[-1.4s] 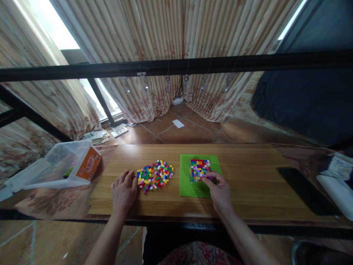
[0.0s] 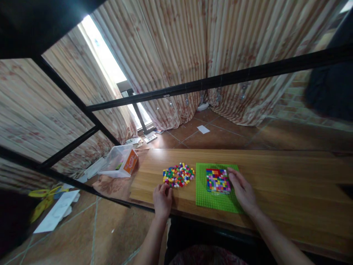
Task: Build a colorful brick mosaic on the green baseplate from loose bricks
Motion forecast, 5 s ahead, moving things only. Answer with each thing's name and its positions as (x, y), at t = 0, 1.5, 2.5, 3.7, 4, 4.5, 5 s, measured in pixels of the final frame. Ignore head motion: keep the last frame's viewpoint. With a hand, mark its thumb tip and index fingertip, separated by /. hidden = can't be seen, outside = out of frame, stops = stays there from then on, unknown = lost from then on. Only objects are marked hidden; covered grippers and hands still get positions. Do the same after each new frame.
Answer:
left hand: (170, 189)/(171, 189) (218, 189)/(218, 188) (218, 190)/(220, 190) (178, 187)/(180, 186) (203, 192)/(206, 192) (213, 189)/(215, 183) (214, 189)/(216, 190)
right hand: (231, 176)/(228, 171) (245, 184)/(239, 183) stops

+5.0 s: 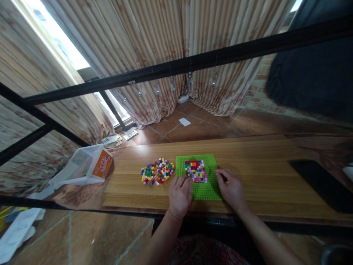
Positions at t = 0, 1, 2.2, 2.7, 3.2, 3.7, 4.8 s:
left hand: (192, 182)/(194, 182) (193, 185)/(196, 181) (156, 184)/(158, 180) (158, 183)/(160, 185) (159, 178)/(161, 180) (158, 172)/(160, 175) (181, 181)/(181, 180)

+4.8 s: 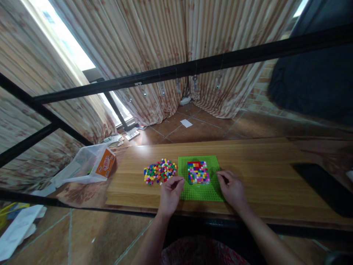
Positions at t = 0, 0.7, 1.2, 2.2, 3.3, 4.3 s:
left hand: (183, 181)/(184, 180) (193, 181)/(196, 181) (192, 181)/(195, 181) (161, 187)/(162, 185) (191, 181)/(193, 181) (189, 185)/(193, 182)

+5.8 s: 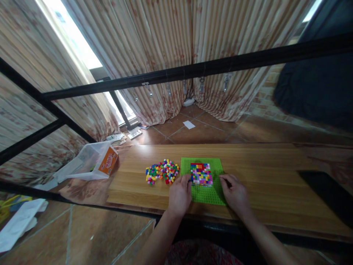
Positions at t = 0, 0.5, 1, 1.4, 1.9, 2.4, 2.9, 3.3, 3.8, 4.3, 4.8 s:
left hand: (189, 183)/(192, 178) (189, 184)/(192, 179) (191, 181)/(194, 180) (192, 178)/(194, 180) (191, 186)/(195, 184) (171, 175)/(175, 171) (169, 172)/(172, 172) (168, 180)/(170, 183) (164, 183)/(166, 184) (145, 177)/(147, 171) (148, 173)/(150, 174)

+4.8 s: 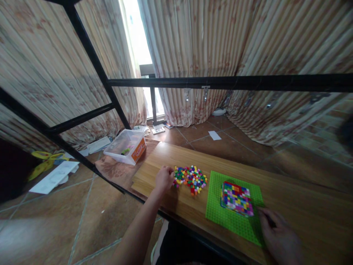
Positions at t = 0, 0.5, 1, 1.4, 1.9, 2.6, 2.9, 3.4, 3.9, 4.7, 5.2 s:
blue brick: hidden hidden (212, 177) (242, 178) (246, 180) (251, 184) (253, 185) (248, 183) (247, 183) (248, 183) (250, 185)
left hand: (173, 173)/(175, 174) (170, 178)/(175, 175) (202, 182)/(200, 177) (220, 181)/(220, 174) (223, 179)/(229, 178) (223, 182)/(231, 178) (225, 183)/(232, 181) (224, 182)/(228, 178) (225, 183)/(227, 176) (225, 182)/(229, 180) (221, 182)/(224, 176)

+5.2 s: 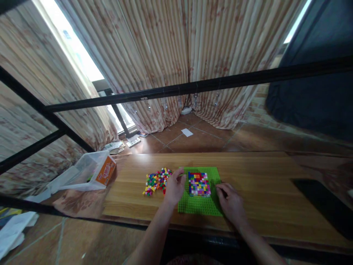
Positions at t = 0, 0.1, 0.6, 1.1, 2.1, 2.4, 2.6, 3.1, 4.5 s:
green baseplate with brick mosaic: (200, 190) (200, 190) (210, 197) (208, 194) (204, 187) stops
small red brick: hidden hidden hidden hidden hidden hidden hidden (165, 188) (211, 171)
left hand: (184, 177)/(186, 171) (179, 180)/(181, 174) (141, 195)/(142, 192) (132, 185)/(132, 180) (132, 184)/(133, 179) stops
right hand: (218, 189)/(215, 189) (218, 189)/(215, 189) (227, 214)/(225, 206) unknown

